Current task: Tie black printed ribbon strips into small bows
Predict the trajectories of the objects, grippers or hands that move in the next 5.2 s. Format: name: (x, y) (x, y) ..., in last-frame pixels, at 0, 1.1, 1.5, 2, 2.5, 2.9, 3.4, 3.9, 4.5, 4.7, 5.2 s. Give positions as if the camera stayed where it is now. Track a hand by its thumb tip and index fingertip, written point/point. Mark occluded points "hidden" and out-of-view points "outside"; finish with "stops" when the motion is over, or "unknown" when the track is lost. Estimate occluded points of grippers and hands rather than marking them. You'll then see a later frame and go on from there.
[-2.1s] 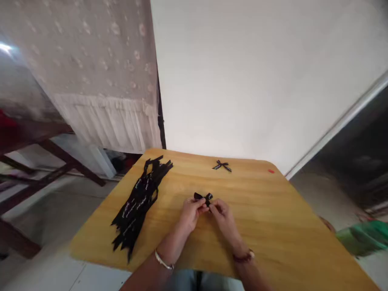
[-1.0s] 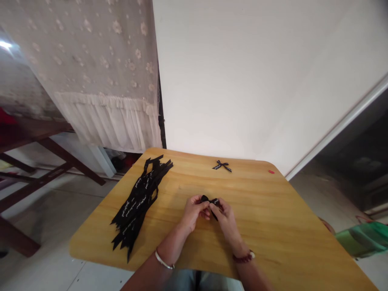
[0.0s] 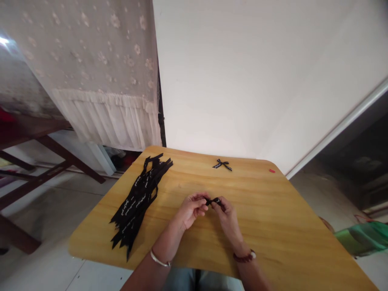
left hand: (207, 201)/(207, 195) (206, 196)/(207, 202) (210, 201)/(207, 202) (208, 199)/(205, 198) (214, 208)/(212, 205) (212, 203)/(210, 202) (201, 191)/(201, 194) (211, 204)/(211, 197) (210, 202)/(210, 200) (211, 204)/(211, 200) (211, 202)/(209, 202)
right hand: (214, 202)/(213, 207) (211, 203)/(211, 207) (211, 204)/(211, 207) (218, 200)/(211, 203) (214, 203)/(212, 210) (213, 202)/(214, 209) (219, 200)/(217, 204) (218, 201)/(211, 200) (220, 200)/(220, 193) (217, 200)/(215, 201) (216, 200)/(214, 205)

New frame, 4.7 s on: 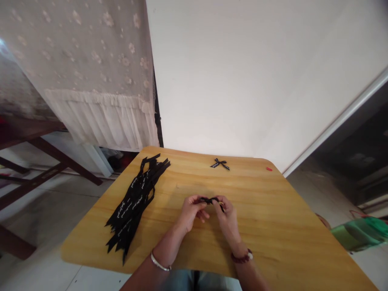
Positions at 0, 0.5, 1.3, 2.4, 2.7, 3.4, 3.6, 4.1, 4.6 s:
black printed ribbon bow: (210, 200) (207, 200) (204, 199) (207, 202) (206, 205) (207, 203) (209, 203) (211, 218) (208, 224)
left hand: (208, 204)/(209, 200) (209, 202)/(206, 202) (203, 198)/(199, 200) (208, 201)/(206, 202) (203, 196)/(203, 203) (198, 192)/(205, 200) (199, 194)/(203, 199) (206, 223)/(204, 215) (208, 223)/(205, 224)
right hand: (214, 200)/(212, 201) (214, 200)/(212, 205) (207, 206)/(209, 210) (209, 202)/(210, 206) (209, 203)/(209, 208) (212, 202)/(210, 206) (214, 202)/(213, 207) (217, 216)/(217, 221) (215, 222)/(212, 225)

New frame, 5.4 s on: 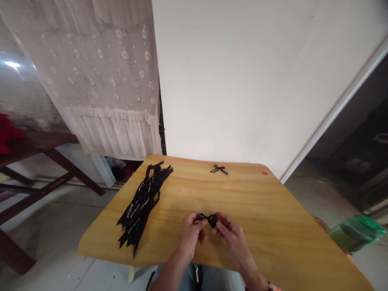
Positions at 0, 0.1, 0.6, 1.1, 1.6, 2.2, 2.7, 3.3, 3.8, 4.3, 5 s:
black printed ribbon bow: (209, 219) (209, 220) (212, 221) (212, 225) stops
left hand: (207, 220)/(205, 220) (208, 220)/(205, 221) (211, 221)/(208, 224) (212, 225)/(207, 222) (215, 227)/(211, 225) (214, 224)/(210, 226) (204, 217)/(204, 219) (215, 227)/(212, 227) (213, 224)/(210, 226) stops
right hand: (216, 221)/(214, 216) (216, 221)/(215, 215) (216, 226)/(216, 219) (219, 229)/(216, 225) (217, 226)/(213, 231) (217, 223)/(215, 231) (215, 225)/(215, 230) (218, 224)/(215, 227) (225, 222)/(217, 224) (225, 223)/(218, 224) (223, 219)/(216, 222)

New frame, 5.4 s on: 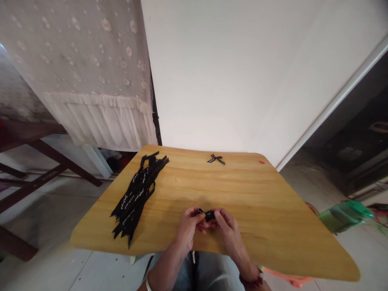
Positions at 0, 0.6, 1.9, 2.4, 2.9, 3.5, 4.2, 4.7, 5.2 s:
left hand: (207, 213)/(203, 213) (206, 208)/(205, 214) (216, 219)/(211, 220) (207, 212)/(202, 211) (207, 212)/(202, 212) (206, 214)/(198, 210) (204, 208)/(205, 216) (203, 207)/(203, 217) (206, 214)/(204, 213)
right hand: (216, 211)/(211, 214) (212, 213)/(214, 220) (215, 215)/(214, 220) (212, 217)/(212, 210) (213, 219)/(212, 212) (214, 219)/(211, 216) (213, 217)/(215, 226) (213, 221)/(214, 229) (212, 214)/(213, 222)

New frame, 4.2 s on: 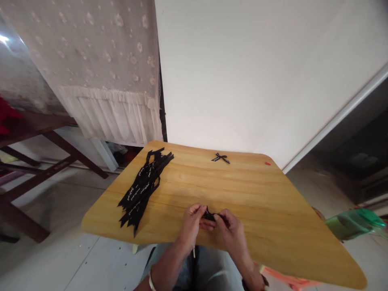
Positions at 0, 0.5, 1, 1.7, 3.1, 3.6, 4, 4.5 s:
left hand: (208, 205)/(208, 213) (207, 204)/(206, 213) (210, 211)/(207, 210) (212, 213)/(206, 216) (212, 213)/(207, 215) (212, 215)/(207, 214) (214, 215)/(208, 214) (215, 214)/(213, 218)
right hand: (216, 214)/(218, 223) (216, 218)/(216, 226) (215, 211)/(216, 219) (216, 214)/(216, 221) (213, 219)/(212, 219) (224, 209)/(223, 214) (213, 219)/(215, 222) (214, 218)/(218, 224)

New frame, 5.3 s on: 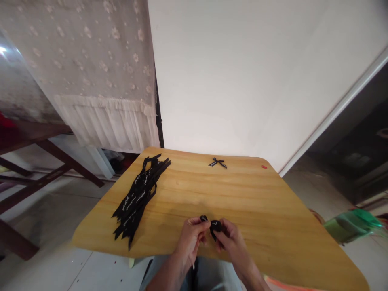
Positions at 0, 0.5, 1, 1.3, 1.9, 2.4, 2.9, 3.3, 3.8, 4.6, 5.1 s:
black printed ribbon bow: (212, 224) (211, 224) (212, 224) (212, 226) (214, 229) (212, 231) (213, 227) (211, 227) (213, 229) (214, 234) (215, 228)
right hand: (212, 225)/(216, 234) (212, 230)/(214, 232) (215, 227)/(218, 232) (213, 230)/(217, 233) (215, 226)/(217, 234) (212, 230)/(215, 235) (215, 227)/(218, 233) (215, 232)/(218, 226) (216, 228)/(219, 234) (218, 233)/(222, 244) (221, 228)/(222, 236)

